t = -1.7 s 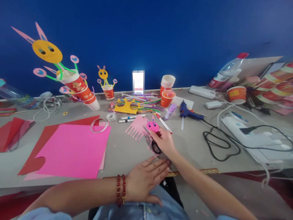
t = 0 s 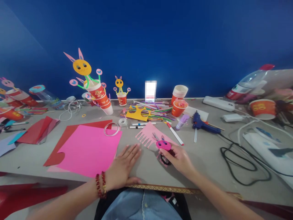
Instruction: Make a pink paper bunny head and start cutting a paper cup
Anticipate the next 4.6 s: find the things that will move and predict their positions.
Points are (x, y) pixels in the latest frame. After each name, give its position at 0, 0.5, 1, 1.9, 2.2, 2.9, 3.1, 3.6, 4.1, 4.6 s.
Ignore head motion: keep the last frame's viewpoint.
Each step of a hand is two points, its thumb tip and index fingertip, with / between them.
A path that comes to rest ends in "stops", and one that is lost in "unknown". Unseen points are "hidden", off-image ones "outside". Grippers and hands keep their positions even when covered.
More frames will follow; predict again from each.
pink paper bunny head: (163, 145) (159, 146) (146, 152) (142, 151) (145, 142) (130, 140) (137, 133) (135, 132) (125, 128) (126, 136)
left hand: (140, 183)/(143, 152) (131, 155)/(133, 155) (147, 156)/(147, 151) (138, 151)/(137, 156) (134, 140)/(134, 142) (125, 139)/(124, 142) (133, 134)/(131, 137) (130, 134)/(128, 136) (122, 133)/(120, 134) (121, 137)/(120, 138)
right hand: (162, 149)/(160, 152) (158, 149)/(158, 153) (150, 155)/(150, 155) (147, 150)/(151, 156) (150, 142)/(154, 148) (155, 140)/(155, 146) (153, 142)/(153, 147) (155, 140)/(155, 146) stops

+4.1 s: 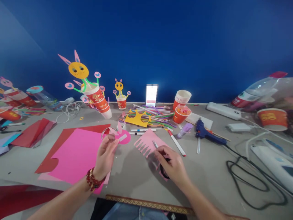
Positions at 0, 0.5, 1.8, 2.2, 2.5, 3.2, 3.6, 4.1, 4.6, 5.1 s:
pink paper bunny head: (123, 137) (123, 146) (132, 162) (130, 162) stops
left hand: (119, 142)/(117, 142) (118, 146)/(117, 147) (126, 160)/(124, 165) (123, 160)/(121, 164) (121, 154)/(121, 158) (115, 141)/(117, 141) (106, 132)/(102, 141) (106, 132)/(105, 142) (116, 137)/(115, 143) (118, 131)/(121, 125)
right hand: (157, 152)/(156, 158) (157, 153)/(156, 158) (159, 151)/(157, 156) (158, 150)/(158, 155) (161, 148)/(161, 154) (165, 143)/(166, 146) (172, 142)/(170, 155) (169, 142)/(171, 150) (172, 142)/(172, 157) (166, 142)/(168, 154)

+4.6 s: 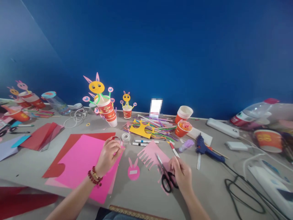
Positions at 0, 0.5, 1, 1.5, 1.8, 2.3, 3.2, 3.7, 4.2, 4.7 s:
black-handled scissors: (165, 172) (165, 172) (165, 172) (165, 172) (165, 172) (165, 172) (164, 171) (166, 172) (189, 176) (165, 163)
red and white paper cup: (185, 112) (185, 112) (185, 112) (185, 112) (184, 112) (195, 101) (141, 152) (141, 153) (141, 155) (152, 192)
left hand: (122, 148)/(121, 153) (124, 141)/(127, 136) (126, 140)/(128, 136) (128, 146)/(131, 141) (125, 156)/(127, 152) (125, 154)/(131, 151) (143, 154)/(139, 139) (141, 154)/(137, 143) (139, 155)/(141, 143) (150, 213)/(165, 172)
right hand: (174, 158)/(174, 171) (168, 156)/(170, 167) (164, 158)/(169, 168) (194, 124)/(190, 122) (184, 116)/(184, 113) (199, 103)/(199, 108) (173, 174)/(165, 171) (175, 178)/(166, 164) (185, 168)/(186, 167) (170, 160)/(173, 160)

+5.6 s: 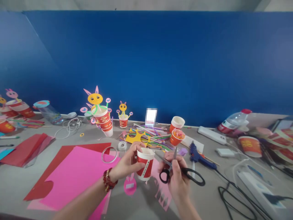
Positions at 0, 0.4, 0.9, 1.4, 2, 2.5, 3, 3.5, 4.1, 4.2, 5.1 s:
black-handled scissors: (174, 167) (162, 161) (162, 168) (162, 167) (159, 168) (160, 162) (157, 168) (157, 165) (161, 164) (161, 164) (160, 167)
red and white paper cup: (145, 163) (147, 166) (146, 155) (145, 155) (142, 154) (138, 150) (141, 156) (139, 152) (140, 148) (141, 149) (146, 148)
left hand: (145, 165)/(143, 155) (149, 160)/(149, 162) (144, 154)/(146, 153) (144, 154)/(146, 154) (142, 154)/(145, 154) (141, 156)/(147, 153) (142, 154)/(144, 157) (141, 155)/(144, 156) (142, 155)/(147, 153) (143, 154)/(146, 153) (143, 156)/(144, 157)
right hand: (174, 157)/(168, 159) (163, 155)/(155, 157) (155, 161)/(154, 163) (155, 161)/(151, 159) (151, 163)/(146, 160) (153, 155)/(149, 159) (150, 162)/(146, 162) (150, 160)/(147, 160) (154, 156)/(150, 159) (154, 157)/(148, 158) (153, 161)/(148, 160)

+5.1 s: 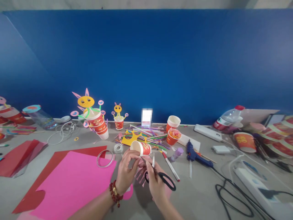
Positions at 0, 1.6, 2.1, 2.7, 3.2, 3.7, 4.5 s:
red and white paper cup: (141, 150) (142, 145) (139, 146) (138, 145) (130, 152) (127, 154) (131, 162)
left hand: (138, 159)/(139, 159) (139, 156)/(140, 155) (141, 159)/(140, 152) (137, 155)/(135, 145) (135, 153)/(131, 142) (133, 154)/(126, 144) (139, 165)/(127, 155)

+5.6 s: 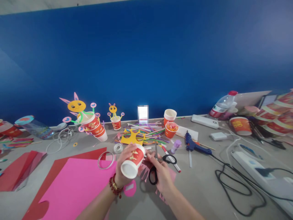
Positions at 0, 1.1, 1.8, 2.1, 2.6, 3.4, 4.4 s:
black-handled scissors: (157, 159) (156, 161) (154, 163) (154, 164) (152, 167) (160, 164) (157, 160)
red and white paper cup: (133, 162) (129, 160) (127, 156) (128, 156) (129, 156) (126, 155) (127, 165)
left hand: (141, 165)/(133, 155) (137, 165)/(125, 150) (133, 158)/(127, 146) (133, 156)/(129, 146) (133, 154)/(132, 146) (123, 156)/(131, 147) (139, 173)/(126, 158)
right hand: (148, 155)/(147, 157) (146, 157)/(146, 163) (145, 158)/(144, 166) (145, 159)/(142, 160) (143, 163)/(143, 171) (150, 159)/(150, 166) (148, 156)/(144, 159)

